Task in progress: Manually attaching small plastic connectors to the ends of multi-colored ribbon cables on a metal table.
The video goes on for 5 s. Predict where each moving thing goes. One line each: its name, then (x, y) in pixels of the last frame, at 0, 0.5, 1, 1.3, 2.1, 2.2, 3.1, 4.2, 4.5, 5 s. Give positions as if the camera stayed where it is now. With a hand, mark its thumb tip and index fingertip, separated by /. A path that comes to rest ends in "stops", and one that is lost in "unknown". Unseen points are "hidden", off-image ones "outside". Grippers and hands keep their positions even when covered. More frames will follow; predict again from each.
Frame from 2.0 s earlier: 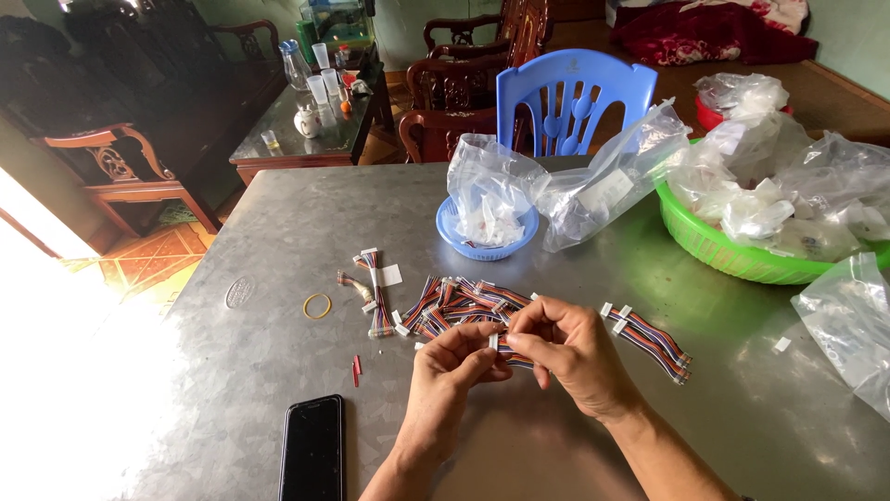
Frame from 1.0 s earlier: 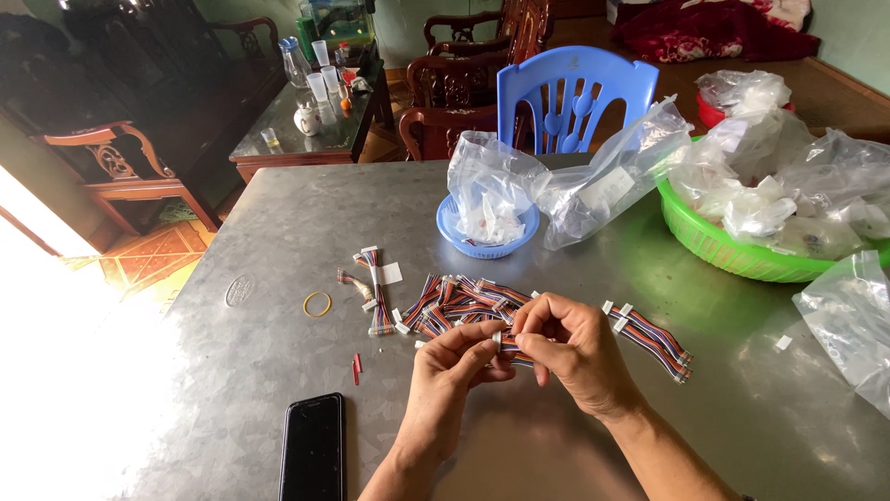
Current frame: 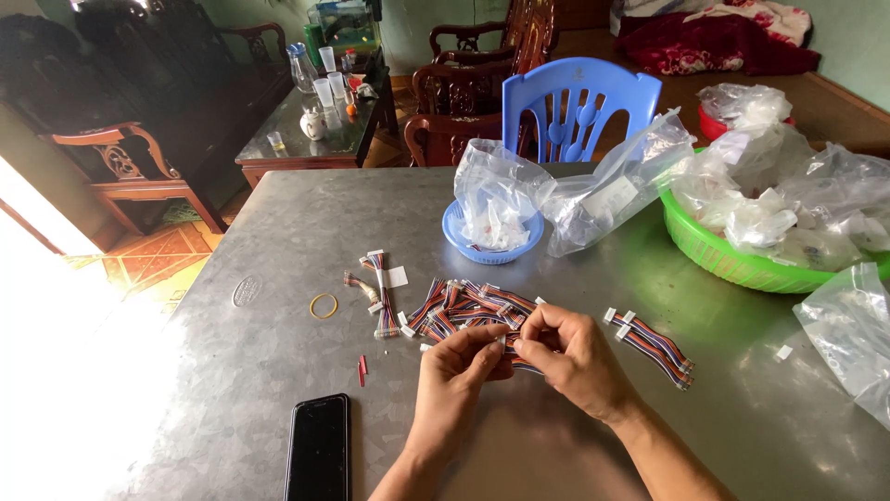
multi-colored ribbon cable: (520, 352) (550, 326) (610, 318) (613, 323) (622, 340) stops
multi-colored ribbon cable: hidden hidden hidden hidden hidden hidden (526, 311) (509, 328) (511, 336) (517, 331)
left hand: (499, 345)/(506, 330) (476, 349)/(488, 334) (478, 376)/(468, 361) (479, 382)/(484, 366) (487, 372)/(485, 366) (483, 376)/(481, 369) (491, 369)/(495, 344) (508, 352)/(509, 358) (510, 359)/(514, 370) (504, 360)/(507, 376)
right hand: (517, 343)/(529, 353) (548, 326)/(549, 338) (588, 314)/(589, 319) (554, 338)/(545, 327) (537, 344)/(540, 336) (534, 345)/(542, 336) (540, 335)/(538, 342) (503, 346)/(502, 349) (503, 354)/(510, 356) (506, 339)/(510, 344)

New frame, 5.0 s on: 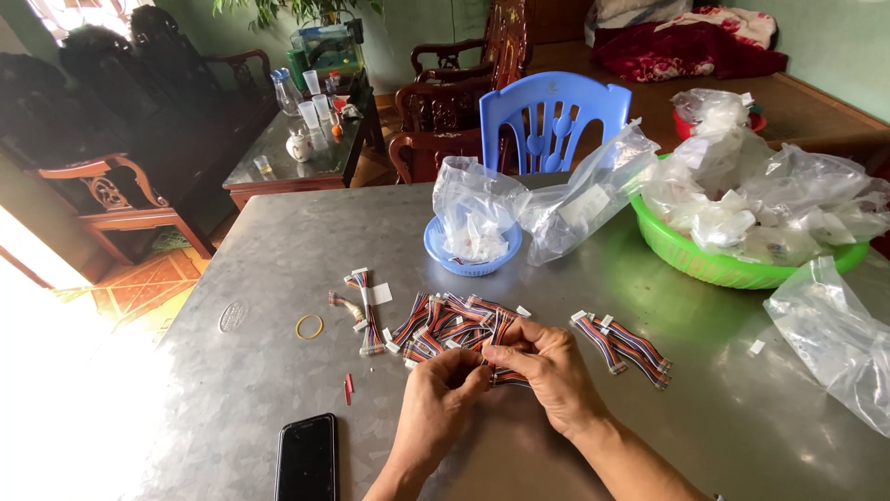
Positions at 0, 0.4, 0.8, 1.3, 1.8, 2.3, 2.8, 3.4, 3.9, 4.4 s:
multi-colored ribbon cable: (495, 341) (499, 354) (506, 356) (490, 342) (483, 339) (483, 344) (522, 331) (514, 335) (506, 342) (505, 344)
left hand: (484, 370)/(487, 385) (494, 377)/(492, 391) (501, 380)/(500, 391) (492, 365)/(490, 369) (481, 354)/(487, 365) (478, 354)/(485, 365) (478, 400)/(469, 399) (469, 351)/(467, 350) (470, 354)/(472, 330) (471, 354)/(473, 330)
right hand: (486, 350)/(489, 354) (495, 339)/(505, 346) (502, 330)/(516, 339) (511, 321)/(505, 326) (486, 348)/(490, 356) (493, 343)/(491, 336) (505, 326)/(510, 327) (495, 345)/(499, 348) (495, 356)/(495, 361) (493, 358)/(492, 361)

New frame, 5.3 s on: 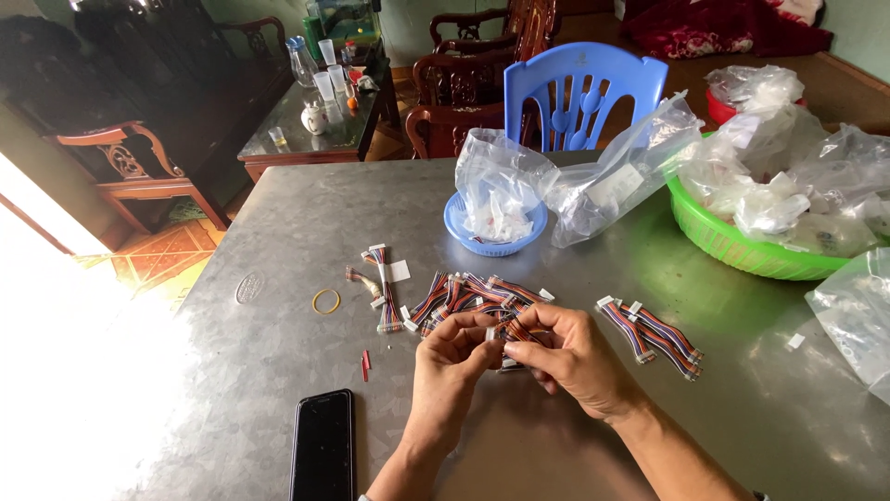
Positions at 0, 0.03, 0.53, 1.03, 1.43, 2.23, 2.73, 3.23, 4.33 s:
right hand: (506, 345)/(508, 346) (506, 343)/(509, 346) (512, 337)/(514, 340) (514, 340)/(520, 338) (527, 339)/(530, 338) (523, 342)/(536, 347) (515, 338)/(526, 346) (518, 344)/(528, 349) (529, 338)/(534, 342)

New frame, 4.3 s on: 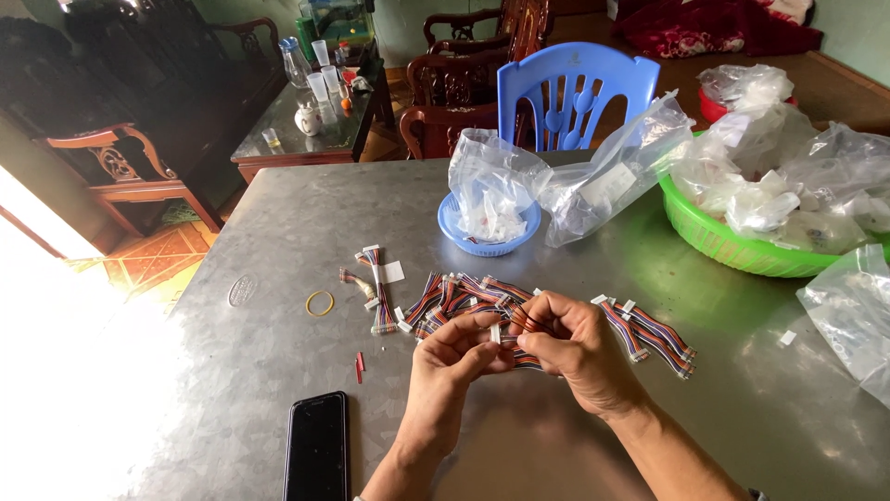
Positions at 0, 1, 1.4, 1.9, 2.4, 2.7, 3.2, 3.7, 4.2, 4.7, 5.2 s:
left hand: (496, 344)/(498, 319) (494, 341)/(498, 318) (493, 344)/(498, 323) (494, 334)/(497, 339) (498, 345)/(499, 321) (497, 345)/(500, 320) (496, 343)/(501, 319) (496, 347)/(497, 326) (495, 333)/(496, 339) (500, 346)/(501, 320) (501, 344)/(503, 320)

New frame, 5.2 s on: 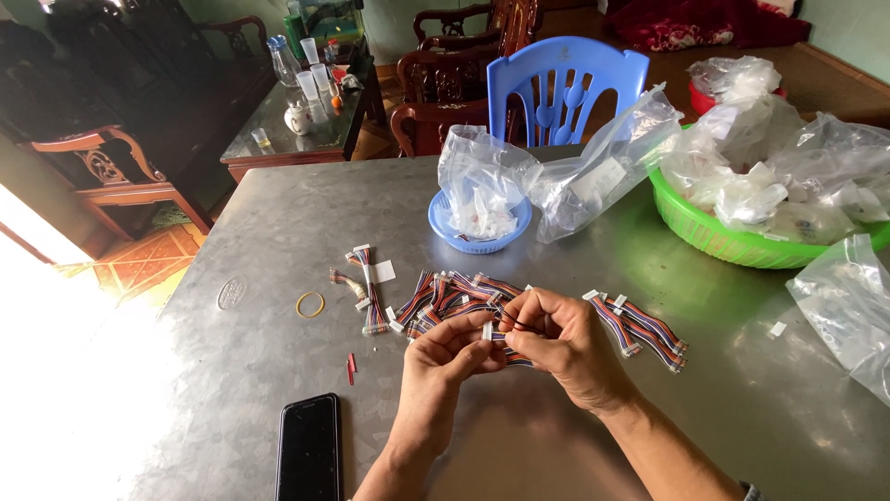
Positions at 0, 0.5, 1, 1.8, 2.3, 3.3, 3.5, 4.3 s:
left hand: (491, 342)/(493, 318) (487, 340)/(488, 316) (487, 343)/(491, 321) (485, 331)/(487, 337) (488, 342)/(492, 318) stops
right hand: (512, 336)/(528, 345) (503, 330)/(515, 339) (500, 337)/(513, 340) (502, 334)/(509, 339) (514, 334)/(529, 340) (501, 337)/(512, 340) (505, 330)/(512, 331) (512, 332)/(524, 340)

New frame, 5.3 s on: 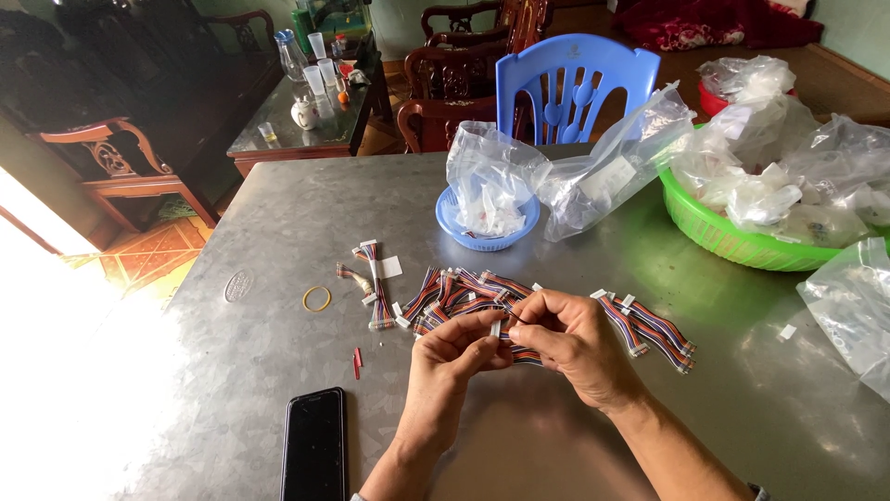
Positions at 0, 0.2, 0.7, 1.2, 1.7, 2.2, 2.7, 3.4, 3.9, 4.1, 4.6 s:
left hand: (496, 339)/(502, 316) (494, 339)/(498, 316) (489, 329)/(491, 324) (495, 331)/(500, 333) (496, 341)/(501, 320) (495, 338)/(500, 318) (495, 340)/(503, 321) (492, 329)/(498, 333) (494, 335)/(504, 319) stops

